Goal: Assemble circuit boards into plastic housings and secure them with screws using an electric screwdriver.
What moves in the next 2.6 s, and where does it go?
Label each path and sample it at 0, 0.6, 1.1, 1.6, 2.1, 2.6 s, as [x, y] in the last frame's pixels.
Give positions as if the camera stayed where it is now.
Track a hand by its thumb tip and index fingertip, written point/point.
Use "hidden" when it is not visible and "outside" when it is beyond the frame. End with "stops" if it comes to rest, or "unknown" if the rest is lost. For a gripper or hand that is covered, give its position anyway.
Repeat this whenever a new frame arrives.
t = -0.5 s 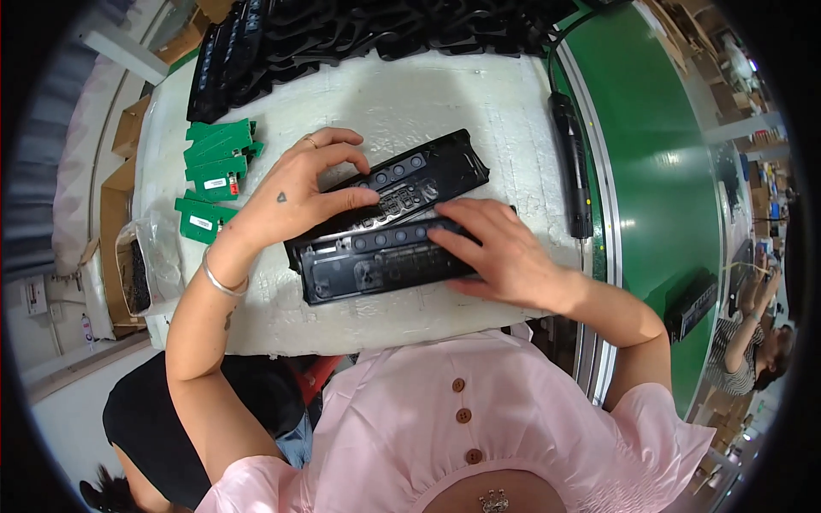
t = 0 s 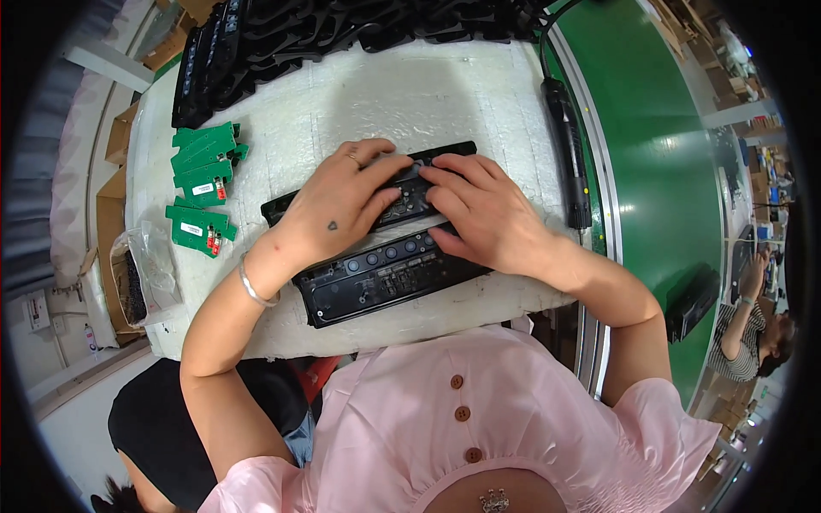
black plastic housing with buttons: [378, 195] [395, 205] [413, 225] stops
bunch of black plastic housings: [201, 67] [201, 67] [201, 67] [201, 67] [209, 56] [147, 77]
left hand: [389, 191]/[403, 169] [326, 237]/[326, 203] [372, 305]/[360, 222] [204, 59]/[196, 75] [221, 61]/[210, 68] [143, 90]/[140, 94]
right hand: [446, 233]/[443, 201] [464, 227]/[453, 198] [460, 252]/[443, 213] [497, 202]/[490, 162] [506, 188]/[502, 151] [522, 178]/[521, 141]

